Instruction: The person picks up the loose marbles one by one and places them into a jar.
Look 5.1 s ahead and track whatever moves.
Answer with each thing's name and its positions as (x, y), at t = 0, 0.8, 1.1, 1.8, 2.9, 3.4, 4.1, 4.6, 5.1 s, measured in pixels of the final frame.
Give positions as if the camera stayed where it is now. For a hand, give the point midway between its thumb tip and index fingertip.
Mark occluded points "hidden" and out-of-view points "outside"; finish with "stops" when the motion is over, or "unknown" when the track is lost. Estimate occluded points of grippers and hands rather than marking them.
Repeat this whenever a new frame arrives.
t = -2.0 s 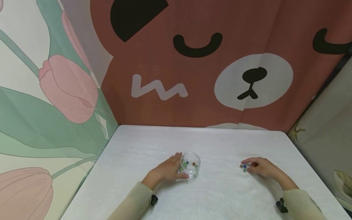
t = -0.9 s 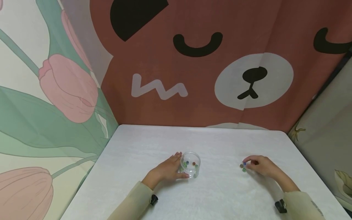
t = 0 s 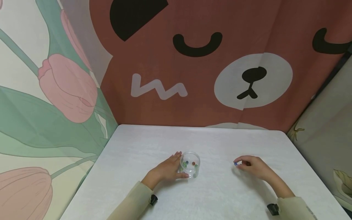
blue glass marble: (235, 164) (226, 164) (221, 163) (207, 160) (193, 160) (190, 162) stops
right hand: (237, 165) (228, 165) (222, 164) (208, 162) (194, 162) (194, 160) (198, 159) (211, 158) (221, 159)

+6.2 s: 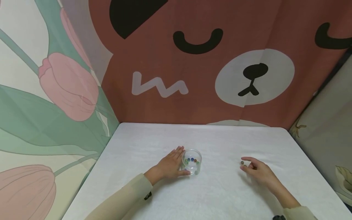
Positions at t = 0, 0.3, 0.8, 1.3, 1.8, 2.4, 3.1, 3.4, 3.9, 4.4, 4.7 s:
green glass marble: (245, 166) (245, 166) (245, 166) (245, 166) (245, 166) (244, 166) (244, 162) (242, 162) (237, 162) (234, 160) (230, 159)
right hand: (242, 163) (245, 165) (246, 166) (246, 166) (246, 166) (245, 166) (245, 163) (243, 162) (239, 162) (235, 162) (231, 161)

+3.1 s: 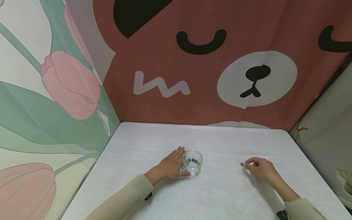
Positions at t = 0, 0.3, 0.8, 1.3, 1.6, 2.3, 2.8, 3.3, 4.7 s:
green glass marble: (245, 164) (243, 163) (239, 163) (235, 161) (232, 161) (222, 159) (216, 157) (210, 156) (195, 155)
right hand: (246, 165) (244, 164) (240, 164) (236, 163) (232, 162) (223, 160) (217, 159) (211, 157) (196, 156)

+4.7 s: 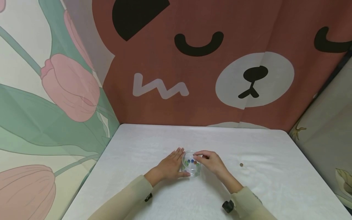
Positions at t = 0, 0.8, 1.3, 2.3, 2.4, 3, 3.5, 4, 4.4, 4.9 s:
green glass marble: (194, 155) (192, 165) stops
right hand: (195, 157) (194, 156) (195, 155) (207, 156) (210, 157) (227, 158) (238, 159) (244, 160) (245, 162) (244, 164)

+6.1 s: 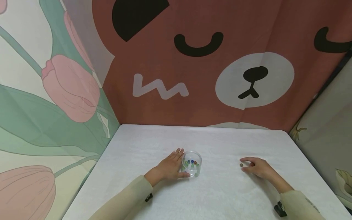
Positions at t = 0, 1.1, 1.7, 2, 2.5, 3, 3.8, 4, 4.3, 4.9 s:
brownish glass marble: (241, 165) (241, 164) (237, 162) (234, 163) (231, 162) (227, 162) (217, 159) (213, 159) (209, 157) (201, 157)
right hand: (243, 165) (242, 166) (238, 165) (235, 165) (232, 164) (228, 164) (218, 161) (215, 160) (210, 159) (202, 159)

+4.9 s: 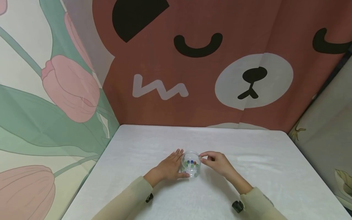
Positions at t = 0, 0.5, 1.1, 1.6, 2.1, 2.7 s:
brownish glass marble: (200, 158) (196, 158) (193, 159) (192, 159) (189, 165) (189, 165)
right hand: (201, 159) (197, 160) (194, 160) stops

